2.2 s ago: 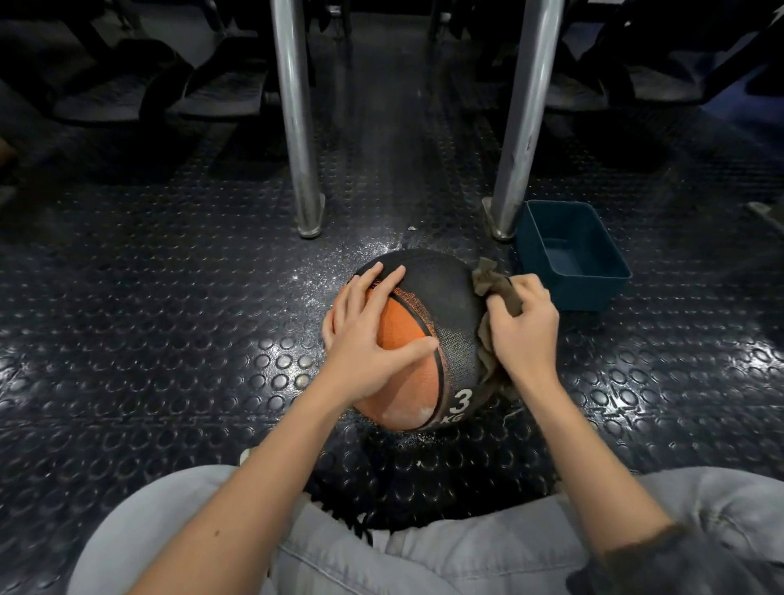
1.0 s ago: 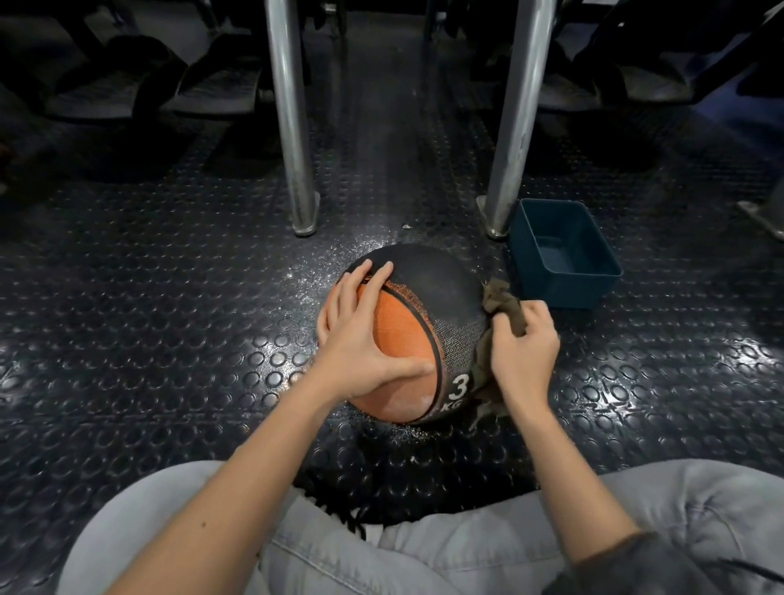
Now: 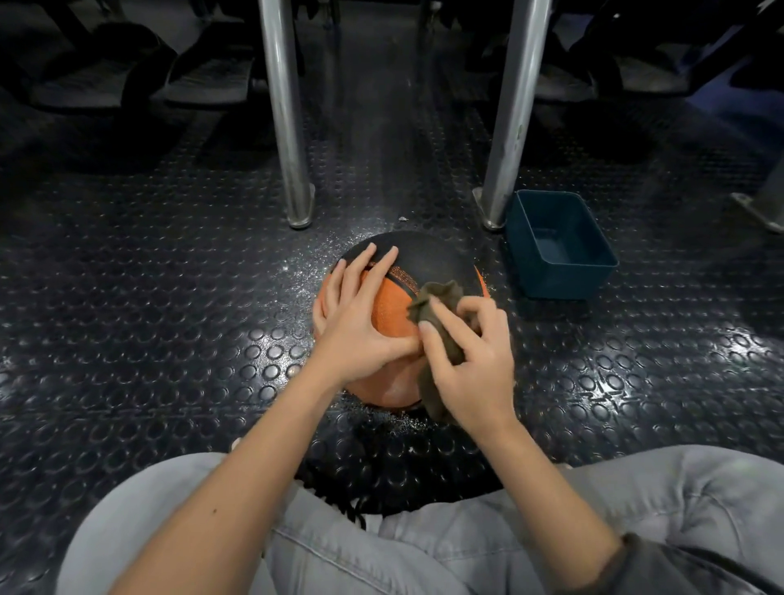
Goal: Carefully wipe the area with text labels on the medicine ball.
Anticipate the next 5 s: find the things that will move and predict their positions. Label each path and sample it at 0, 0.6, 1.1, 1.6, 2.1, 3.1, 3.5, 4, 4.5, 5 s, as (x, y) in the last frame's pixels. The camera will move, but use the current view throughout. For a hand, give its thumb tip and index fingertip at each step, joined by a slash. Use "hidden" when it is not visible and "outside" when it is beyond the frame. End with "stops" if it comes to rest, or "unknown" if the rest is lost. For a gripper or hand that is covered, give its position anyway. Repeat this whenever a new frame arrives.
orange and black medicine ball: (405, 320) (411, 328) (403, 326) (403, 338) (398, 346) (404, 347) (397, 346) (402, 339) (406, 343) (412, 345)
olive-brown cloth: (435, 334) (485, 317) (453, 356) (460, 357) (468, 347) (469, 368) (469, 338) (442, 343) (455, 369) (454, 365)
left hand: (433, 341)/(399, 245) (435, 283)/(407, 260) (439, 236)/(442, 235) (439, 256)/(446, 248) (436, 276)/(442, 264) (450, 284)/(457, 271) (445, 277)/(452, 266) (445, 260)/(452, 250) (440, 284)/(447, 265) (451, 290)/(459, 273)
right hand: (432, 316)/(434, 296) (481, 271)/(478, 261) (455, 328)/(450, 316) (472, 313)/(465, 308) (472, 297)/(466, 293) (477, 326)/(478, 314) (476, 289)/(475, 282) (439, 316)/(436, 302) (467, 331)/(470, 319) (470, 334)/(474, 320)

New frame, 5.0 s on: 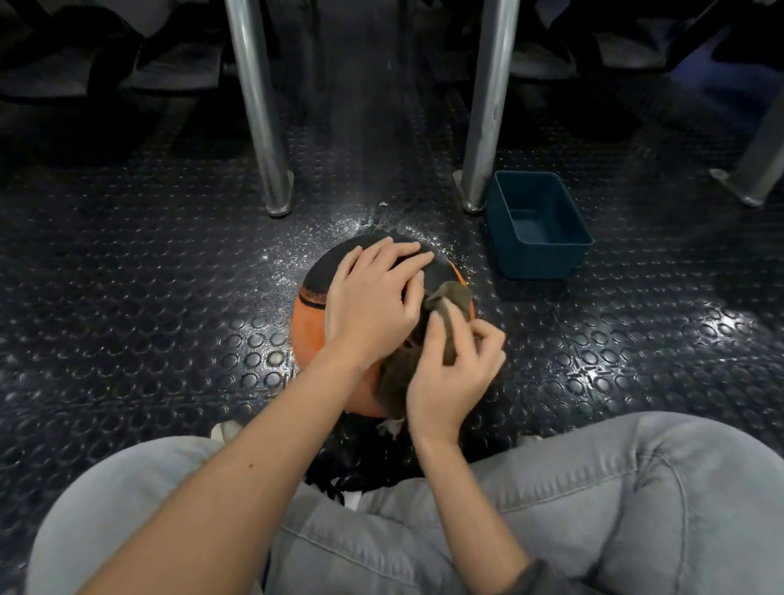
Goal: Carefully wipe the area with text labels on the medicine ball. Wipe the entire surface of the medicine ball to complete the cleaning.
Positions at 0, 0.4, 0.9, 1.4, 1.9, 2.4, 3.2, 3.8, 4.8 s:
olive-brown cloth: (423, 343) (437, 339) (473, 365) (457, 337) (446, 317) (425, 310) (426, 325) (421, 324) (432, 329)
left hand: (417, 270)/(427, 254) (415, 269)/(427, 255) (418, 274)/(423, 255) (415, 252)/(423, 235) (420, 248)/(425, 231) (415, 243)/(417, 226) (420, 244)/(422, 226) (417, 247)/(421, 229) (422, 249)/(424, 230)
right hand: (436, 313)/(442, 300) (461, 295)/(462, 289) (476, 311)/(469, 310) (487, 306)/(470, 305) (479, 284)/(472, 281) (452, 278)/(447, 275) (445, 294)/(444, 291) (435, 295)/(436, 289) (460, 300)/(460, 300)

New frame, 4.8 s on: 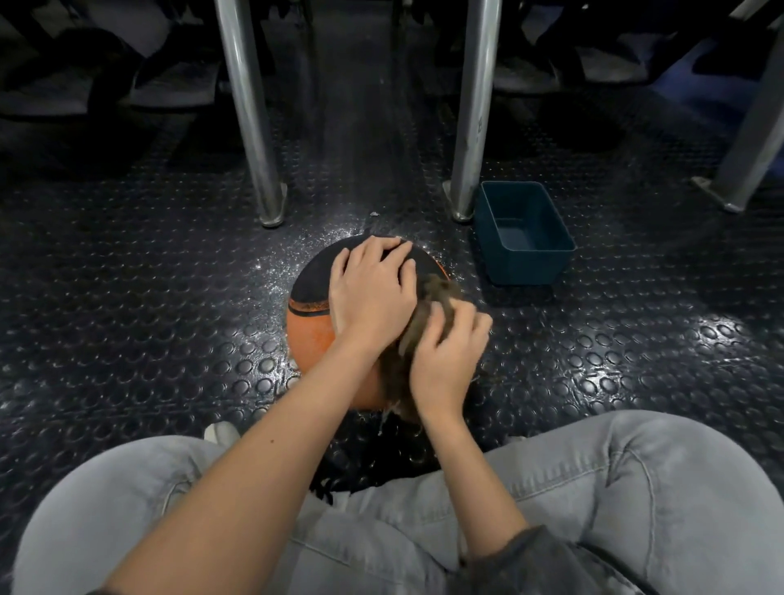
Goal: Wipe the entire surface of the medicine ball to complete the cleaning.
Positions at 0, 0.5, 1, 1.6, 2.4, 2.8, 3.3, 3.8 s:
olive-brown cloth: (415, 334) (396, 339) (422, 385) (427, 392) (424, 311) (434, 386) (425, 275) (435, 276)
left hand: (404, 257)/(407, 238) (398, 248)/(401, 232) (395, 266)/(392, 238) (420, 274)/(420, 250) (410, 291)/(415, 227) (412, 292)/(404, 254) (366, 274)/(363, 252) (379, 284)/(378, 260)
right hand: (441, 305)/(442, 305) (415, 322)/(421, 315) (452, 355)/(446, 349) (454, 374)/(462, 360) (439, 254)/(439, 257) (463, 347)/(463, 349) (408, 224)/(413, 227) (402, 226)/(408, 228)

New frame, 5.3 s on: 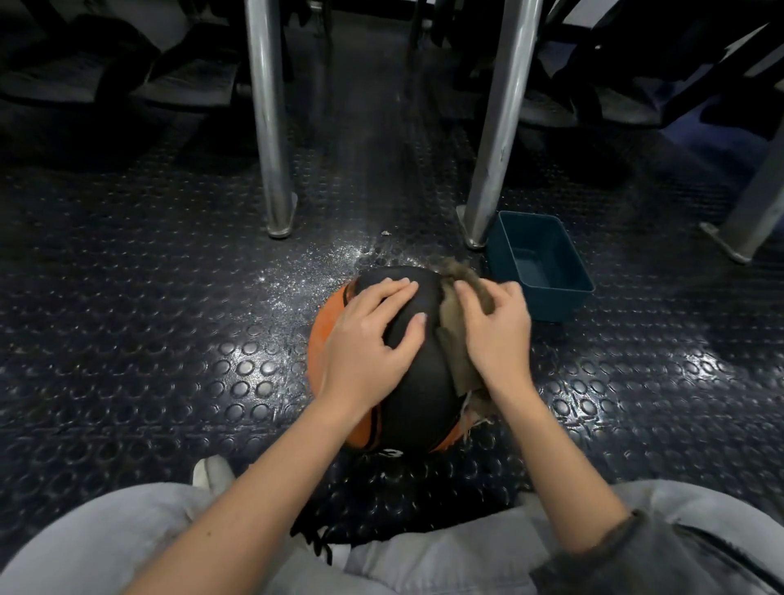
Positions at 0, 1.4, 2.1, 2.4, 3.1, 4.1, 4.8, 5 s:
orange and black medicine ball: (399, 359) (415, 366) (427, 373) (427, 375) (420, 377) (416, 380) (424, 376) (421, 366)
olive-brown cloth: (457, 334) (359, 298) (357, 320) (364, 342) (369, 341) (356, 325) (330, 375) (330, 374)
left hand: (418, 309)/(413, 285) (366, 301)/(354, 273) (358, 296)/(360, 294) (375, 323)/(377, 322) (383, 301)/(389, 300) (367, 285)/(374, 286) (321, 317)/(328, 315) (322, 314)/(326, 317)
right hand: (463, 282)/(461, 282) (448, 272)/(430, 259) (430, 276)/(434, 266) (422, 280)/(426, 268) (423, 281)/(429, 267) (429, 280)/(432, 268) (432, 272)/(442, 262) (470, 291)/(486, 298)

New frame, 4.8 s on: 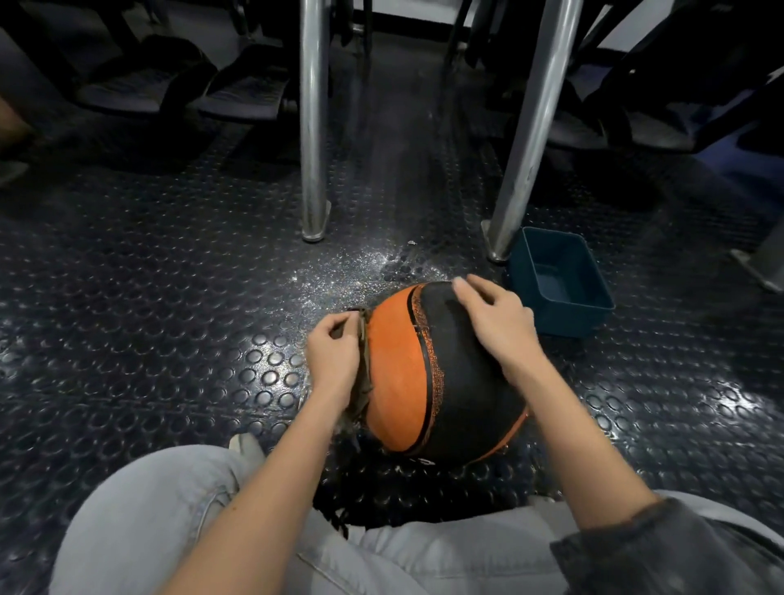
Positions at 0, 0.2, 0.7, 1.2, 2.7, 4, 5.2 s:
orange and black medicine ball: (446, 373) (443, 365) (436, 333) (433, 320) (437, 340) (435, 330) (425, 320)
olive-brown cloth: (358, 366) (358, 365) (357, 336) (386, 302) (420, 302) (423, 304) (380, 297)
left hand: (353, 312)/(360, 310) (355, 309)/(358, 313) (350, 301)/(358, 306) (416, 301)/(409, 290) (433, 271)/(436, 268) (451, 266)/(455, 259) (370, 266)/(372, 258)
right hand: (459, 276)/(469, 269) (494, 297)/(509, 306) (483, 279)/(504, 273) (470, 269)/(475, 258) (462, 259)/(444, 249) (464, 241)/(446, 236) (454, 237)/(443, 237)

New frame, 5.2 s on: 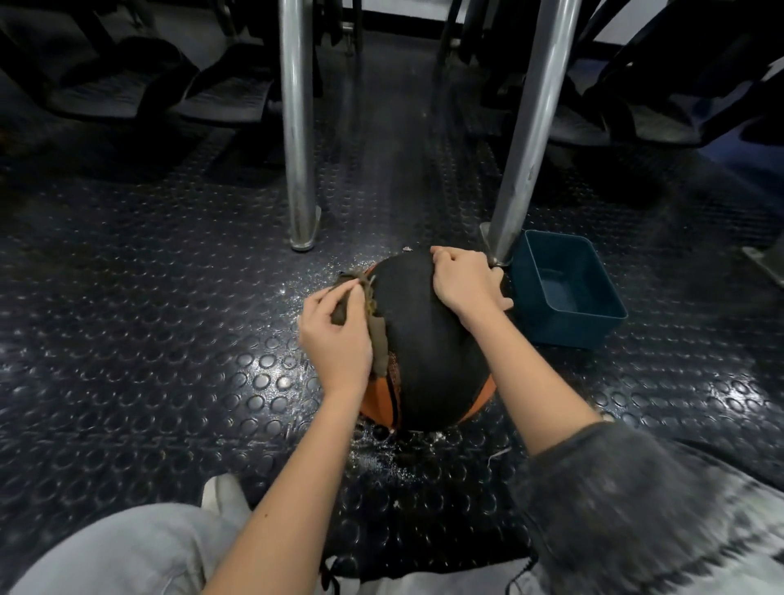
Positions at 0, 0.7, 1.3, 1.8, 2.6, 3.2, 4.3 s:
orange and black medicine ball: (419, 340) (425, 343) (429, 345) (432, 345) (429, 343) (427, 341) (432, 358)
olive-brown cloth: (368, 319) (389, 330) (395, 332) (355, 357) (415, 332) (395, 335) (389, 304)
left hand: (355, 284)/(357, 275) (427, 303)/(429, 294) (392, 296)/(396, 294) (335, 314)/(340, 310) (442, 314)/(442, 307) (405, 315)/(401, 307) (408, 255)/(414, 255)
right hand: (449, 249)/(437, 248) (467, 255)/(451, 246) (478, 258)/(459, 249) (482, 262)/(464, 253) (480, 260)/(461, 248) (480, 259)/(457, 252) (483, 273)/(464, 259)

